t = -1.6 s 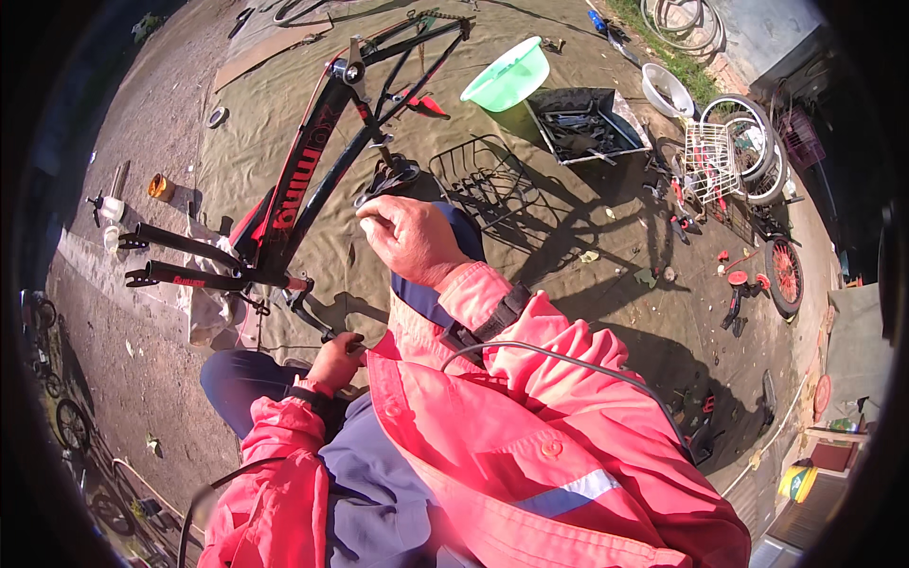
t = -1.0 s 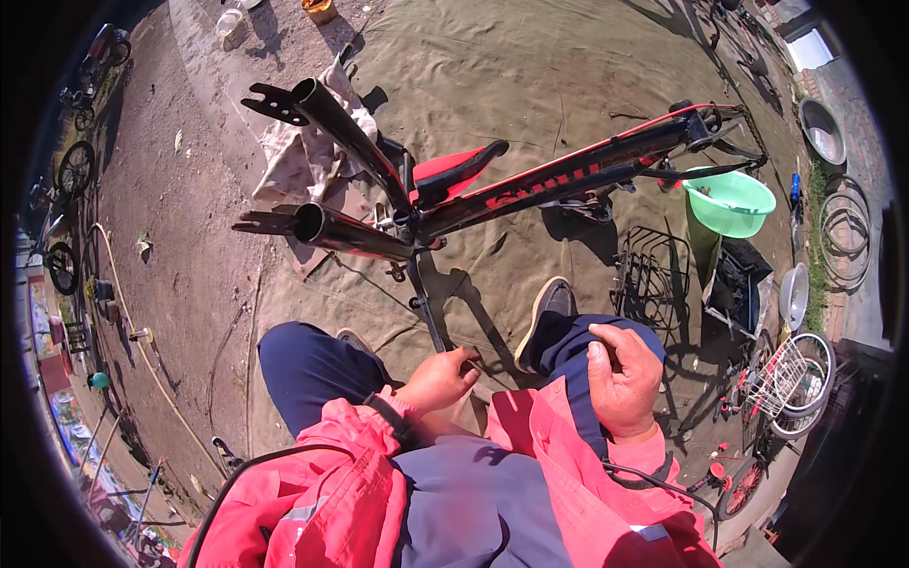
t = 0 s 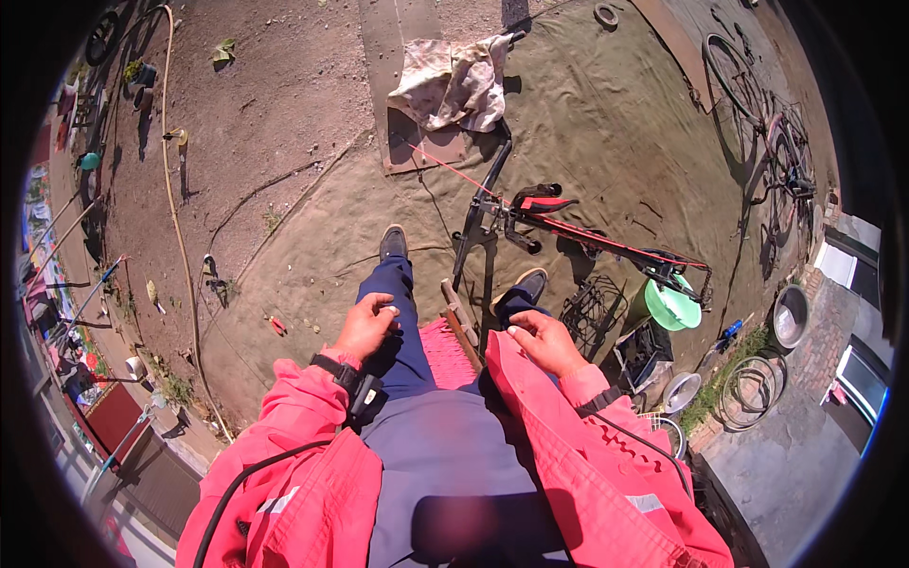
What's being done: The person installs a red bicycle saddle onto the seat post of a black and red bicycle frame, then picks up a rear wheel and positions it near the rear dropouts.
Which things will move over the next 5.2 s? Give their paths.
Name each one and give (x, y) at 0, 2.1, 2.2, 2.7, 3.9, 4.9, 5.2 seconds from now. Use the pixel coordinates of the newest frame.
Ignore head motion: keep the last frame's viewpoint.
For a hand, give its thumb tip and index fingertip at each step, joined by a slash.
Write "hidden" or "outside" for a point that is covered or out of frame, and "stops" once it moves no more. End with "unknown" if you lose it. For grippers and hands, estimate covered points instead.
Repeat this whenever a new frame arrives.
left hand: (394, 309)/(393, 299) (579, 403)/(578, 386) (588, 409)/(588, 392) (600, 422)/(600, 409) (608, 439)/(608, 431) (588, 423)/(591, 421) (573, 411)/(575, 411)
right hand: (513, 332)/(515, 321) (512, 471)/(505, 463) (500, 472)/(493, 463) (479, 477)/(474, 469) (501, 484)/(495, 476) (545, 455)/(545, 448) (533, 469)/(529, 459)

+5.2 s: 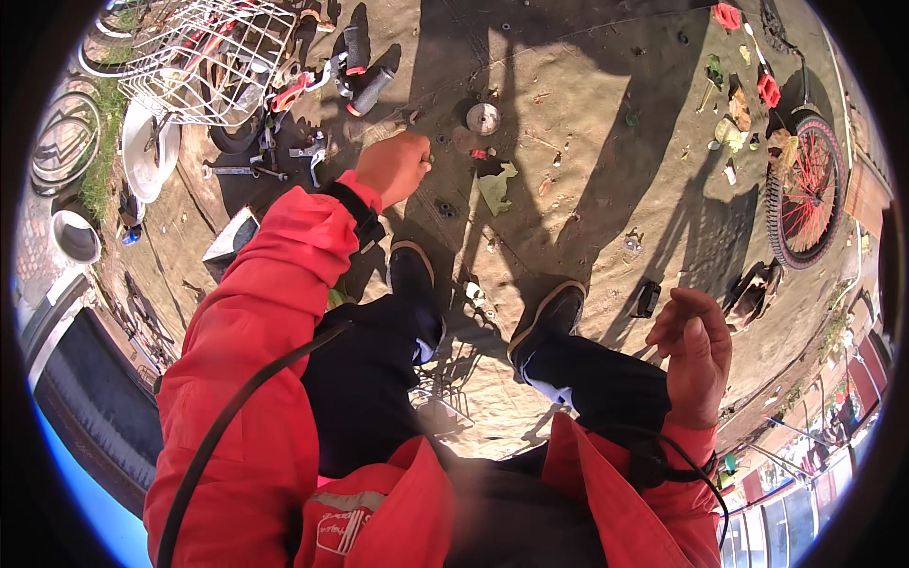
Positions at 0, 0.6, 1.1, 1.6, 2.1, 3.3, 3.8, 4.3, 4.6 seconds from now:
small dark metal part: (446, 209) (446, 209) (446, 209) (447, 212) (440, 204) (448, 212) (445, 118) (511, 147) (551, 168)
left hand: (425, 166)/(419, 158) (439, 147)/(442, 140) (418, 177)/(422, 174) (437, 216)/(442, 203) (438, 210)/(440, 201) (450, 227)/(448, 215) (456, 149)/(441, 128) (564, 264)/(595, 245) (578, 224)/(603, 205)
right hand: (697, 319)/(674, 293) (737, 306)/(717, 272) (730, 287)/(713, 249) (726, 268)/(710, 229) (728, 269)/(713, 232) (710, 277)/(697, 245) (616, 228)/(557, 215) (596, 191)/(543, 191) (577, 218)/(552, 190)

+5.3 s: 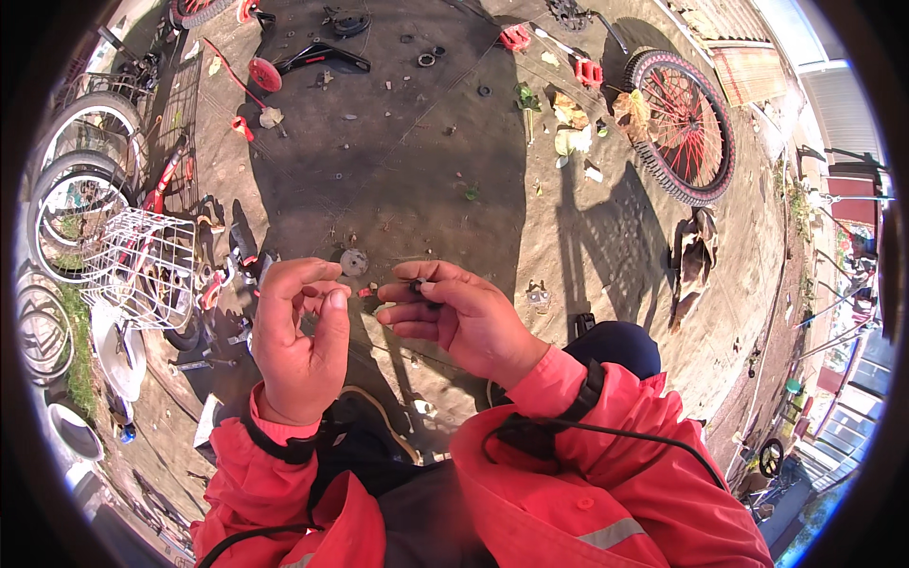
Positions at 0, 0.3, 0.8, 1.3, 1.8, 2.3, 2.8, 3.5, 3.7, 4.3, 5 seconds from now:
small dark metal part: (420, 290) (412, 298) (396, 311) (376, 315) (372, 315) (369, 316) (369, 317) hidden hidden hidden hidden
left hand: (335, 297)/(324, 268) (335, 294)/(323, 266) (340, 296)/(328, 272) (325, 302)/(315, 272) (323, 302)/(314, 269) (322, 302)/(314, 268) (320, 300)/(311, 269) (345, 382)/(351, 379) (393, 469)/(390, 459) (717, 376)/(677, 365) (728, 185)/(718, 173)
right hand: (431, 284)/(401, 270) (420, 293)/(394, 282) (405, 304)/(383, 295) (387, 308)/(368, 299) (382, 308)/(362, 300) (382, 310)/(363, 301) (375, 310)/(353, 303) (452, 415)/(423, 423) (603, 473)/(568, 474) (866, 310)/(870, 298) (752, 159)/(741, 159)

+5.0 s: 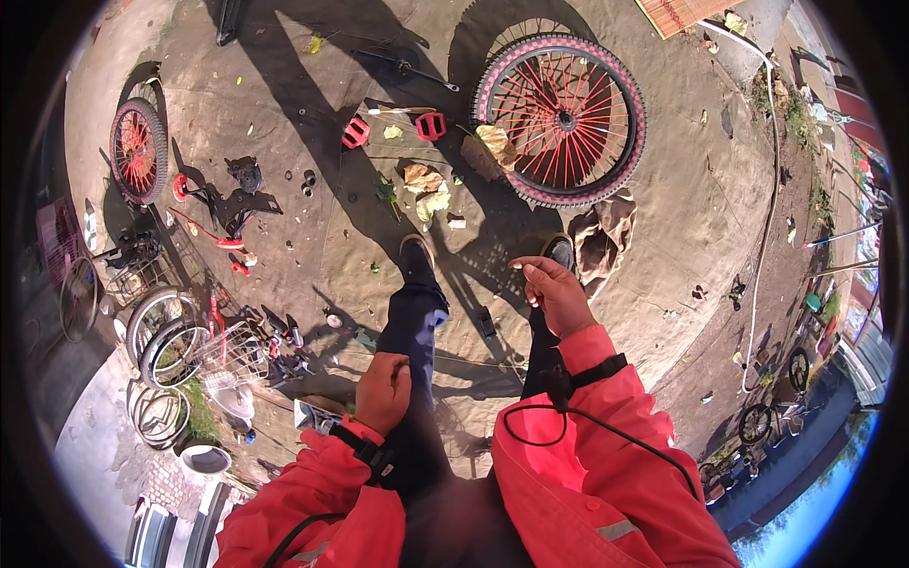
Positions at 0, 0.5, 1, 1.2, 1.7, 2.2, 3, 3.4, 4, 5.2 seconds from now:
bicycle wheel with red spokes and knobby tire: (561, 119) (561, 119) (561, 116) (569, 111) (572, 104) (660, 114) (721, 285) (732, 284) (763, 224) (663, 216)
left hand: (405, 369)/(403, 360) (418, 361)/(420, 351) (421, 355)/(423, 343) (423, 354)/(425, 342) (420, 355)/(421, 343) (425, 362)/(422, 351) (431, 399)/(420, 386) (459, 408)/(448, 395) (574, 445)/(562, 439) (596, 451)/(589, 447)
right hand: (527, 267)/(516, 266) (570, 208)/(567, 222) (583, 196)/(580, 216) (595, 192)/(589, 209) (615, 181)/(609, 193) (719, 139)/(724, 154) (746, 318)/(756, 321) (767, 315)/(774, 319) (790, 256)/(797, 253) (726, 251)/(743, 230)

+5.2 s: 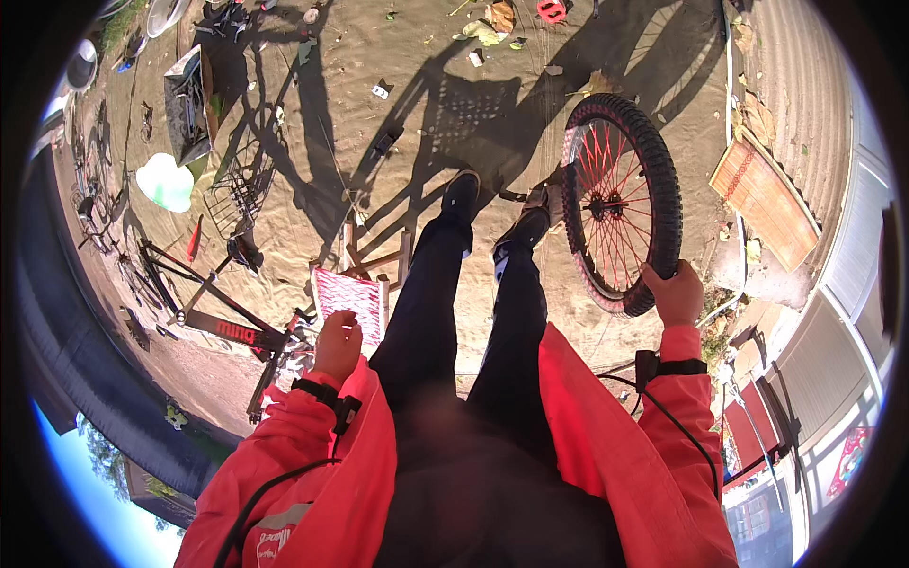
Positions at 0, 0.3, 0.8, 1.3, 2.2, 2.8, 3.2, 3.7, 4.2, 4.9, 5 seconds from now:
bicycle wheel with red spokes and knobby tire: (618, 204) (593, 174) (587, 174) (577, 179) (580, 179) (586, 178) (586, 176) (583, 176) (581, 173) (472, 129) (431, 120)
left hand: (356, 326)/(352, 315) (366, 344)/(361, 332) (380, 352)/(377, 343) (383, 349)/(379, 340) (386, 349)/(381, 339) (389, 348)/(383, 338) (393, 350)/(388, 340) (408, 358)/(403, 350) (411, 366)/(406, 359) (361, 357)/(360, 352) (362, 364)/(361, 359)
right hand: (647, 266)/(668, 274) (626, 227)/(652, 230) (612, 235)/(640, 231) (590, 248)/(619, 241) (600, 244)/(625, 239) (612, 237)/(634, 234) (618, 231)/(639, 228) (619, 219)/(640, 216) (620, 212)/(645, 207) (521, 149)/(555, 131) (483, 141)/(518, 118)

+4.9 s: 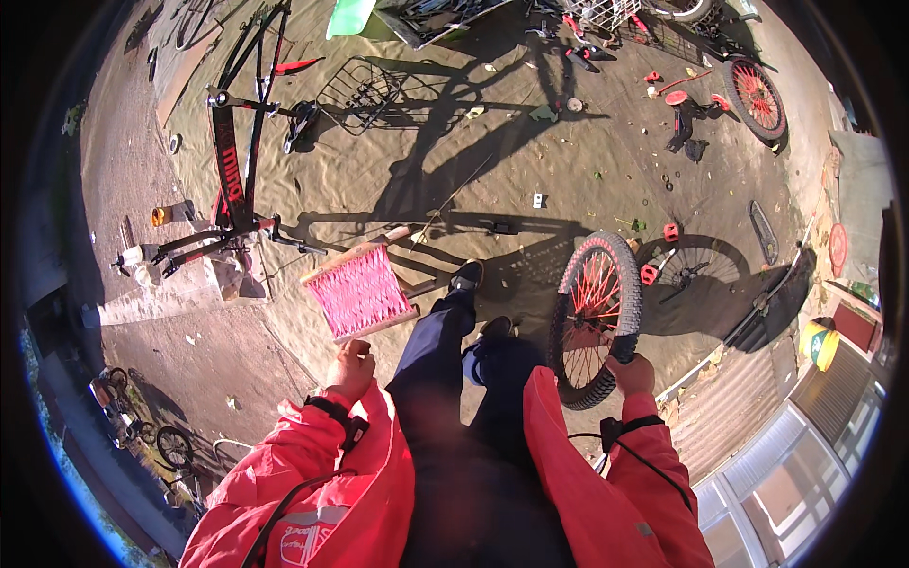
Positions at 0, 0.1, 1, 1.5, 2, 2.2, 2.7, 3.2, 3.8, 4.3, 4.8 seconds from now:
bicycle wheel with red spokes and knobby tire: (594, 321) (590, 297) (502, 195) (461, 172) (449, 155) (453, 153) (468, 160) (477, 158) (458, 158) (428, 172) (343, 170)
wooden folding stool with pink woven seat: (361, 288) (361, 288) (361, 288) (361, 288) (361, 288) (361, 288) (363, 287) (370, 322) (362, 305) (353, 295) (353, 295)
left hand: (369, 356)/(367, 348) (367, 362)/(364, 355) (356, 413)/(352, 408) (330, 368)/(326, 364) (320, 329)/(318, 325) (313, 313)/(310, 306) (355, 278)/(349, 270) (368, 321)/(365, 318) (370, 311)/(374, 309) (346, 262)/(346, 256) (283, 255)/(278, 248)
right hand: (609, 360)/(623, 364) (606, 343)/(622, 346) (544, 206)/(567, 193) (499, 190)/(520, 179) (486, 171)/(504, 162) (491, 165)/(511, 154) (509, 160)/(523, 146) (521, 150)/(523, 140) (495, 142)/(502, 135) (447, 157)/(468, 144) (357, 155)/(370, 126)

